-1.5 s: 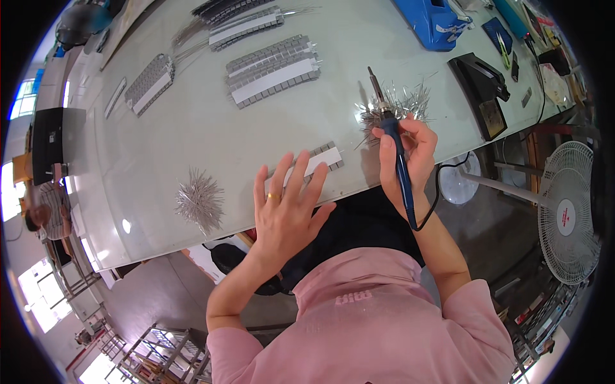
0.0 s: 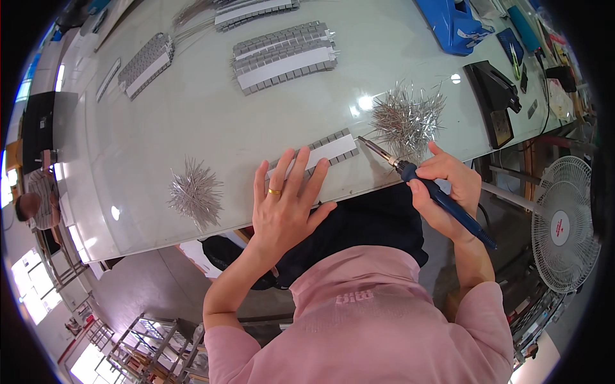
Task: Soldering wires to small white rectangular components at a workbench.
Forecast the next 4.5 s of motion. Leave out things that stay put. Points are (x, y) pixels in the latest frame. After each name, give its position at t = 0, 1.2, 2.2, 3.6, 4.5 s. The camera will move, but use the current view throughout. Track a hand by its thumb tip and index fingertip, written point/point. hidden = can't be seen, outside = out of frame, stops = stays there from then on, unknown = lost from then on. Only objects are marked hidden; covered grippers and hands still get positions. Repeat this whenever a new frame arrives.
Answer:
blue-handled soldering iron: (415, 177) (413, 174) (423, 172) (430, 116) (424, 120)
right hand: (416, 185)/(422, 176) (417, 182)/(424, 176) (424, 179)/(432, 173) (436, 123)/(436, 112) (417, 124)/(430, 112)

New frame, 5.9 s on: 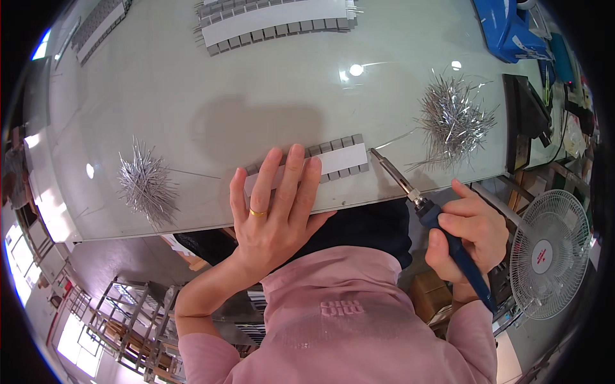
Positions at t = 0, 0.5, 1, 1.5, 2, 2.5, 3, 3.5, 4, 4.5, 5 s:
blue-handled soldering iron: (432, 217) (469, 218) (471, 202) (477, 167) (438, 184) (410, 162) (438, 179) (444, 201) (437, 214) (436, 209) (447, 203)
white strip with gray edges: (309, 166) (309, 166) (304, 170) outside outside stops
white strip with gray edges: hidden hidden hidden hidden hidden (278, 33) (295, 154) (305, 147) (313, 139) stops
left hand: (325, 204)/(308, 163) (324, 201)/(313, 156) (315, 196)/(309, 161) outside (248, 30)/outside (273, 63)/(287, 20) (307, 196)/(314, 158) (309, 198)/(319, 152) (316, 194)/(328, 149) (321, 195)/(329, 150) (323, 196)/(331, 150)
right hand: (430, 230)/(443, 221) (462, 241)/(478, 222) (468, 212)/(483, 204) (475, 182)/(487, 172) (411, 202)/(420, 196) (388, 173)/(397, 173) (425, 191)/(441, 183) (441, 213)/(455, 201) (434, 223)/(446, 214) (431, 217)/(445, 211) (447, 214)/(459, 208)

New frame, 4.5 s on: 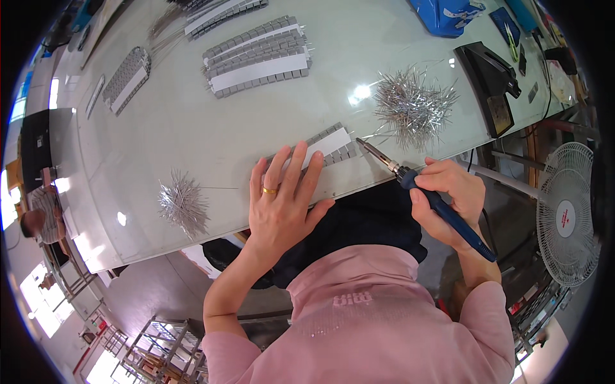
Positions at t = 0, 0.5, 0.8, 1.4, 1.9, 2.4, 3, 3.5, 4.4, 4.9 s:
blue-handled soldering iron: (415, 184) (424, 177) (443, 176) (437, 175) (433, 184) (445, 183) (449, 183) (418, 196) (417, 200) (430, 198)
white strip with gray edges: (307, 154) (307, 154) (307, 154) (299, 150) (298, 153) (295, 155) stops
white strip with gray edges: hidden hidden hidden hidden hidden hidden (310, 183) (306, 170) (313, 170) (313, 170)
left hand: (323, 199)/(318, 158) (326, 200)/(320, 158) (324, 197)/(318, 154) (322, 198)/(309, 153) (302, 171)/(297, 135) (295, 167)/(296, 144) (300, 183)/(314, 161) (324, 205)/(320, 173) (324, 201)/(328, 173) (260, 209)/(241, 184)
right hand: (414, 193)/(421, 183) (429, 187)/(435, 178) (444, 188)/(453, 174) (438, 186)/(447, 174) (435, 195)/(443, 184) (444, 194)/(453, 183) (449, 195)/(458, 182) (419, 207)/(425, 195) (420, 208)/(426, 198) (430, 208)/(438, 196)

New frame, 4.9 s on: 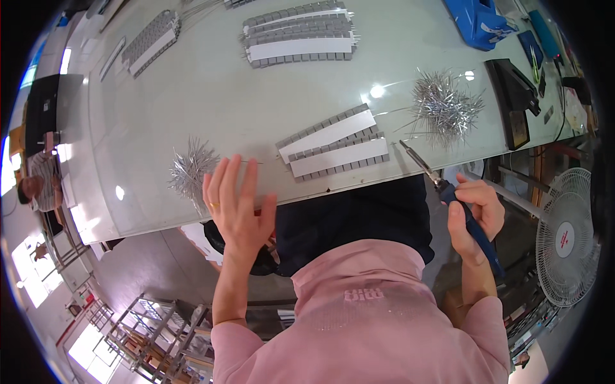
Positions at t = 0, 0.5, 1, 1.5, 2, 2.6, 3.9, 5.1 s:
blue-handled soldering iron: (450, 197) (441, 193) (442, 191) (436, 195) (453, 191) (353, 192) (389, 178) (383, 188)
left hand: (277, 190)/(263, 162) (350, 197)/(359, 163) (348, 193)/(356, 161) (348, 194)/(356, 161) (262, 189)/(243, 159) (288, 192)/(271, 164) (257, 213)/(235, 190) (264, 208)/(236, 186)
right hand: (448, 207)/(458, 196) (440, 199)/(449, 191) (441, 199)/(451, 189) (435, 204)/(444, 195) (457, 205)/(466, 190) (359, 203)/(359, 189) (394, 195)/(399, 175) (388, 203)/(394, 184)

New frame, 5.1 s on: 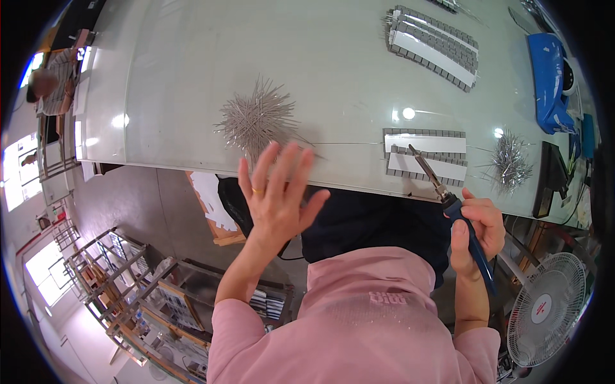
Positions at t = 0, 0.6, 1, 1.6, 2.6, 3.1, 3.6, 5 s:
blue-handled soldering iron: (455, 210) (442, 223) (431, 220) (426, 217) (498, 221) (495, 219) (496, 221) (510, 224)
white strip with gray edges: (426, 142) (426, 142) (426, 142) (426, 142) (426, 142) (426, 142) (426, 142) (420, 189)
white strip with gray edges: (427, 167) (427, 167) (427, 167) (427, 167) (427, 167) (419, 170) (421, 172) (427, 196)
left hand: (324, 187)/(307, 152) (359, 194)/(356, 162) (358, 191)/(361, 160) (360, 192)/(361, 161) (415, 208)/(432, 166) (402, 195)/(421, 167) (403, 196)/(424, 169) (410, 199)/(426, 188)
right hand: (454, 225)/(465, 211) (442, 233)/(454, 223) (428, 229)/(439, 219) (427, 228)/(437, 218) (495, 232)/(506, 224) (491, 227)/(501, 222) (495, 227)/(503, 223) (510, 231)/(514, 228)

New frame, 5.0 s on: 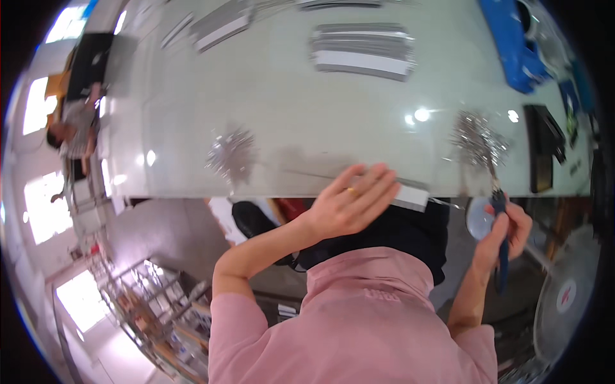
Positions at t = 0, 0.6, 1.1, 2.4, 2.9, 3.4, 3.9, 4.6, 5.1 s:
blue-handled soldering iron: (500, 206) (505, 202) (513, 196) (507, 181) (489, 182) (499, 141) (491, 136) (494, 152) (496, 165)
white strip with gray edges: (382, 188) (328, 1) outside stops
white strip with gray edges: (382, 193) (327, 4) hidden hidden hidden hidden hidden hidden hidden
white strip with gray edges: (362, 63) (362, 63) (362, 63) (362, 63) (362, 63) (362, 63) (362, 63) (360, 89) (371, 153)
left hand: (376, 199)/(390, 186) (319, 9)/outside (271, 149)/(279, 125) (293, 200)/(280, 201) (357, 216)/(355, 208) (326, 176)/(325, 167) (321, 69)/(323, 47) (362, 110)/(372, 85) (419, 196)/(433, 163)
right hand: (500, 214)/(506, 210) (511, 211)/(514, 206) (520, 206)/(520, 201) (517, 194)/(519, 184) (502, 196)/(505, 185) (499, 140)/(498, 135) (487, 142)/(492, 133) (488, 159)/(495, 152) (489, 172)/(498, 167)

